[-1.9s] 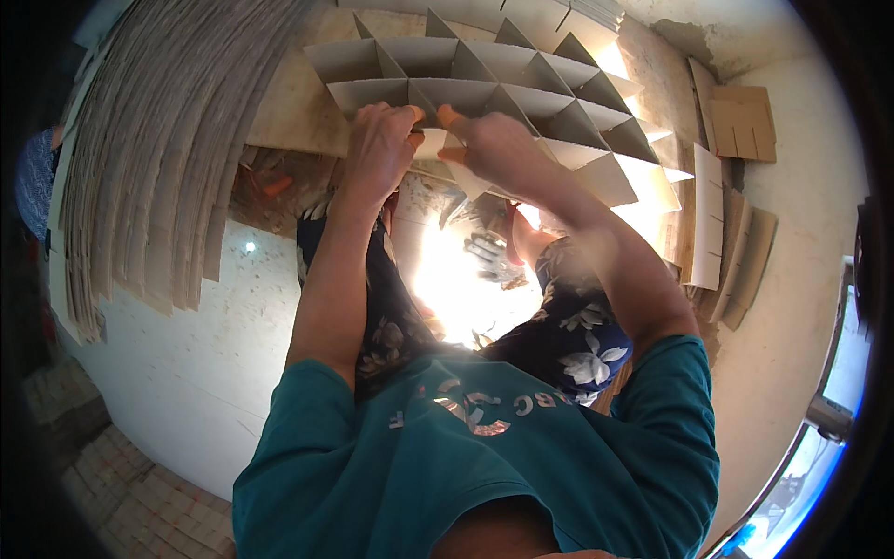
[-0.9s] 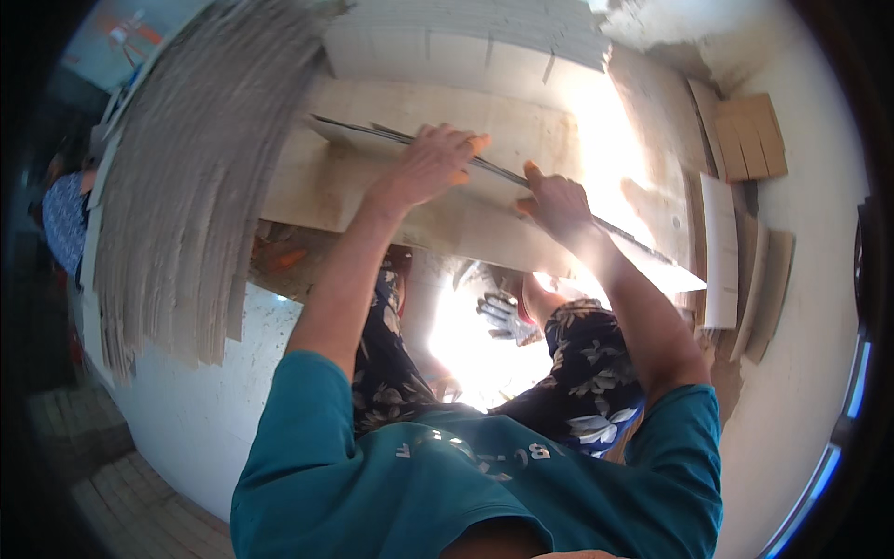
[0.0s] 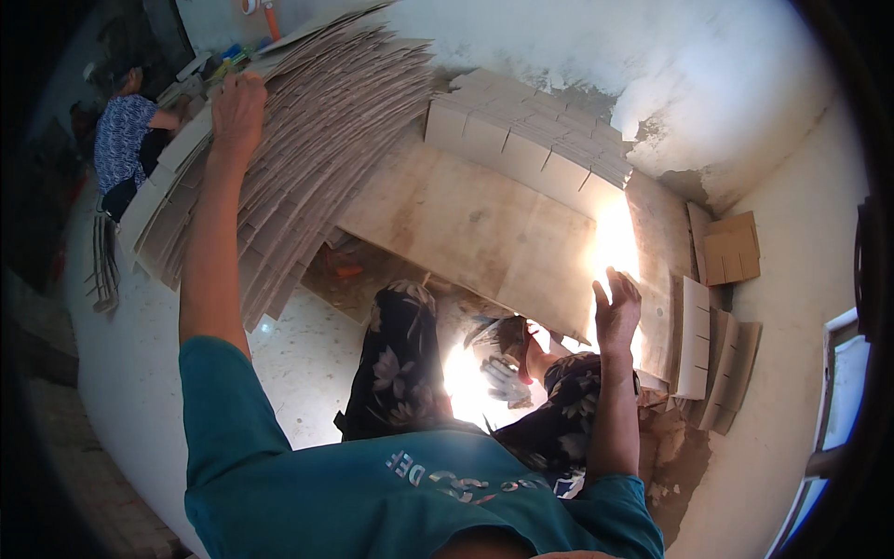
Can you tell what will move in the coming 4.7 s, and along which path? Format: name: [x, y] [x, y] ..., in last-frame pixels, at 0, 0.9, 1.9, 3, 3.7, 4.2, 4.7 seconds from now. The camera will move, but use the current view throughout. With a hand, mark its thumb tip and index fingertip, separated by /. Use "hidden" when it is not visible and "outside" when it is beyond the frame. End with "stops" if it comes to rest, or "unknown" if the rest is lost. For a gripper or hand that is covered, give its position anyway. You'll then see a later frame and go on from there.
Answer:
large stack of flattened cardboard dividers: [300, 154] [300, 154] [314, 202] [320, 254] [309, 248] [320, 248] [327, 227]
left hand: [250, 94]/[246, 83] [260, 108]/[256, 75] [286, 121]/[275, 91] [274, 227]/[261, 161] [257, 231]/[245, 168] [273, 267]/[251, 193] [278, 316]/[239, 212]
right hand: [597, 286]/[608, 268] [357, 238]/[348, 237] [341, 272]/[331, 263] [380, 263]/[373, 269] [394, 239]/[389, 261] [397, 233]/[373, 237] [383, 240]/[353, 239]

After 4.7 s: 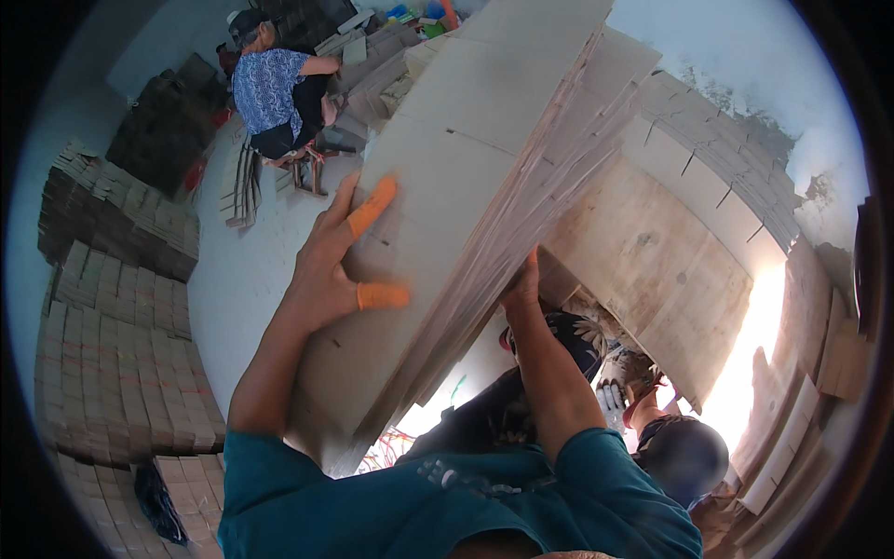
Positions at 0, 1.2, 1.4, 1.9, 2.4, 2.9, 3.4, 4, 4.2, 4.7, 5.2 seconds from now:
large stack of flattened cardboard dividers: [482, 217] hidden hidden outside outside outside outside outside outside outside outside

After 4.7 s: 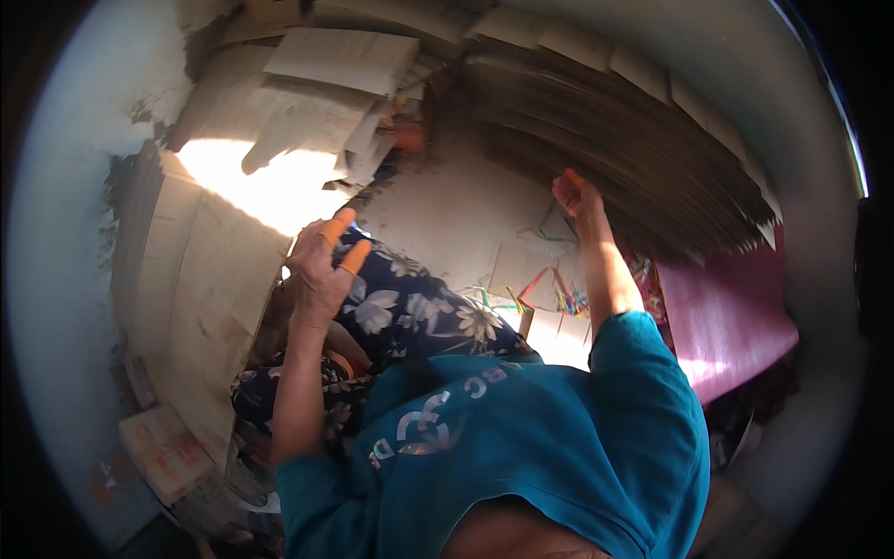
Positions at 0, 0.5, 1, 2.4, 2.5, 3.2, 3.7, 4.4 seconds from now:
thin bunch of slotted cardboard strips: [341, 60] [341, 60] [342, 60] [268, 205] [270, 206] [264, 220] [259, 215] [259, 214]
thin bunch of slotted cardboard strips: hidden hidden hidden [338, 67] [344, 68] [271, 185] [268, 194] [268, 194]
thick stack of slotted cardboard strips: [391, 17] [391, 17] [391, 17] [391, 17] [391, 17] [391, 17] [412, 35] [400, 26]
left hand: [361, 247]/[348, 212] [306, 296]/[283, 274] [304, 273]/[288, 255] [271, 208]/[239, 223] [271, 208]/[239, 224] [254, 219]/[234, 234] [264, 208]/[237, 222] [271, 207]/[238, 219]
right hand: [573, 171]/[565, 170] [381, 83]/[393, 68] [403, 61]/[453, 45] [393, 96]/[418, 84] [397, 87]/[423, 85] [338, 141]/[354, 163] [473, 42]/[473, 58] [458, 25]/[465, 32]

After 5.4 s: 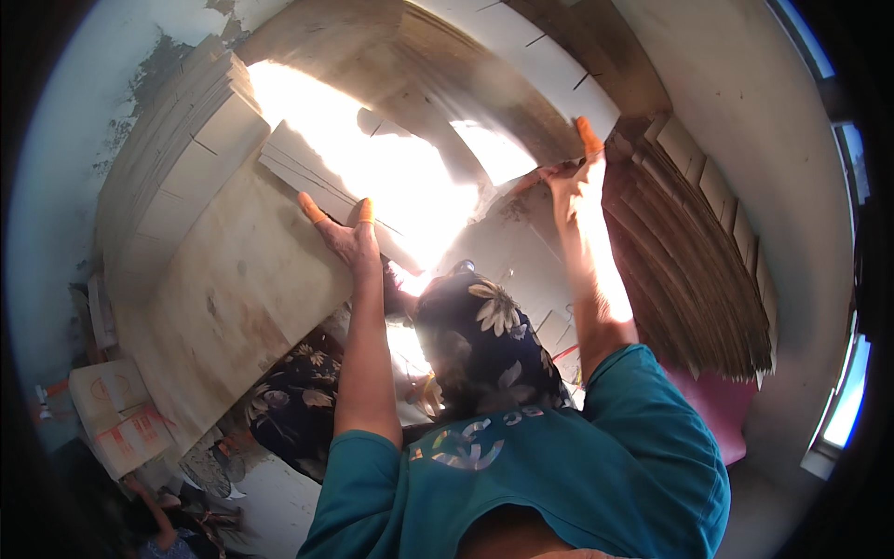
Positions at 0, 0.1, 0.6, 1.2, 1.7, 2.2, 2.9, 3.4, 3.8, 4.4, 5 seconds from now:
thin bunch of slotted cardboard strips: [342, 198] [342, 198] [336, 177] [342, 161] [341, 169] stops
thin bunch of slotted cardboard strips: [360, 182] [357, 178] [368, 164] [387, 149] [379, 141] stops
thick stack of slotted cardboard strips: [503, 77] [469, 73] [417, 115] [419, 108] [415, 99] [433, 94] stops
left hand: [364, 199]/[301, 195] [368, 199]/[301, 197] [347, 196]/[313, 194] [373, 175]/[336, 171] [377, 165]/[330, 163] [370, 201]/[329, 188] [385, 206]/[340, 187] [392, 208]/[346, 185] stops
right hand: [584, 123]/[575, 125] [562, 127]/[551, 132] [532, 199]/[495, 188] [496, 121]/[497, 107] [473, 134]/[485, 82] [563, 109]/[557, 92] [570, 90]/[544, 69] [597, 69]/[591, 50] [631, 79]/[628, 63] [638, 68]/[645, 59] [595, 86]/[606, 62]

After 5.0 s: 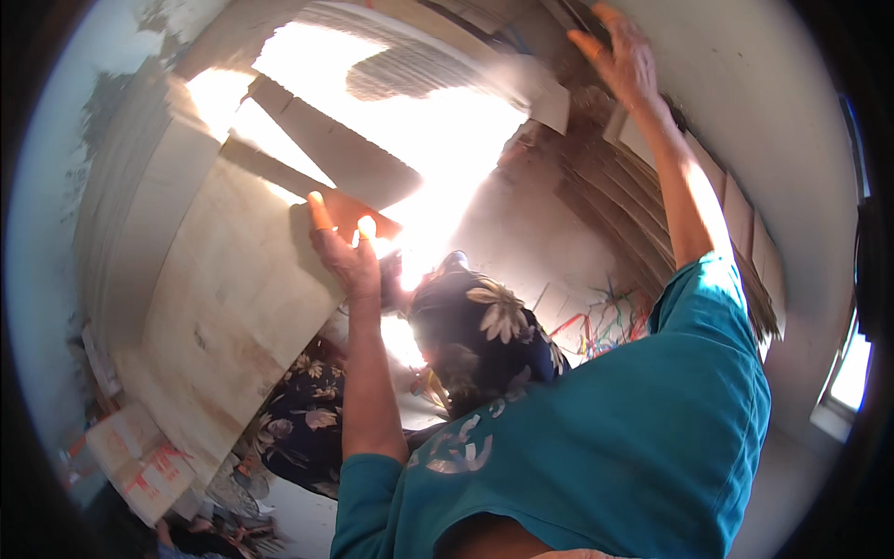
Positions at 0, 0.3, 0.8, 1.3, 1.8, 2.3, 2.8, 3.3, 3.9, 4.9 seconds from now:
thin bunch of slotted cardboard strips: [307, 179] [307, 179] [307, 179] [307, 179] [307, 179] [307, 179] [307, 179] [311, 170] [318, 158] [324, 157]
thin bunch of slotted cardboard strips: [335, 144] [335, 144] [335, 144] [335, 144] [335, 144] [335, 144] [335, 144] [335, 144] [335, 144] [349, 131]
thick stack of slotted cardboard strips: [391, 81] [391, 81] [391, 81] [391, 81] [391, 81] [391, 81] [391, 81] [408, 67] [414, 71] [394, 89]
left hand: [367, 216]/[312, 196] [367, 214]/[312, 195] [364, 207]/[314, 192] [313, 217]/[289, 202] unknown
right hand: [579, 48]/[590, 20] [599, 206]/[609, 178] [642, 151]/[637, 155] [597, 192]/[582, 178] [560, 172]/[535, 167] [442, 127]/[450, 75] [383, 147]/[393, 69] [494, 41]/[448, 40] [454, 62]/[470, 46] [439, 109]/[421, 62]

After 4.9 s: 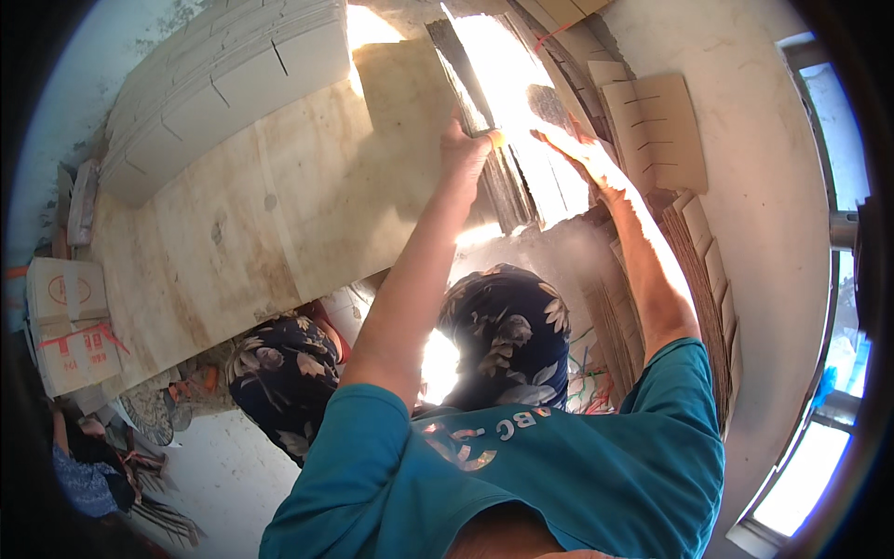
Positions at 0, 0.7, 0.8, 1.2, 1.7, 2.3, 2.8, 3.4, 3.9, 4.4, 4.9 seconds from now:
thin bunch of slotted cardboard strips: [482, 129] [445, 144] [448, 136] [446, 136] [446, 136] hidden hidden hidden hidden hidden hidden
thick stack of slotted cardboard strips: [528, 115] [502, 116] [506, 118] [507, 109] stops
left hand: [501, 133]/[475, 108] [475, 159]/[430, 142] [497, 159]/[452, 135] [453, 160]/[422, 130] [226, 166]/[186, 132] [251, 302]/[220, 253] [291, 384]/[261, 349] [304, 440]/[273, 392] [303, 421]/[275, 380] [203, 202]/[177, 151] [203, 132]/[186, 90]
right hand: [557, 145]/[551, 107] [590, 86]/[601, 64] [581, 118]/[569, 106] [561, 126]/[566, 99] [396, 10]/outside [297, 151]/[269, 105] [452, 315]/[434, 271] [237, 118]/[199, 61] [224, 118]/[208, 70] [223, 120]/[220, 75] [224, 40]/[239, 2]

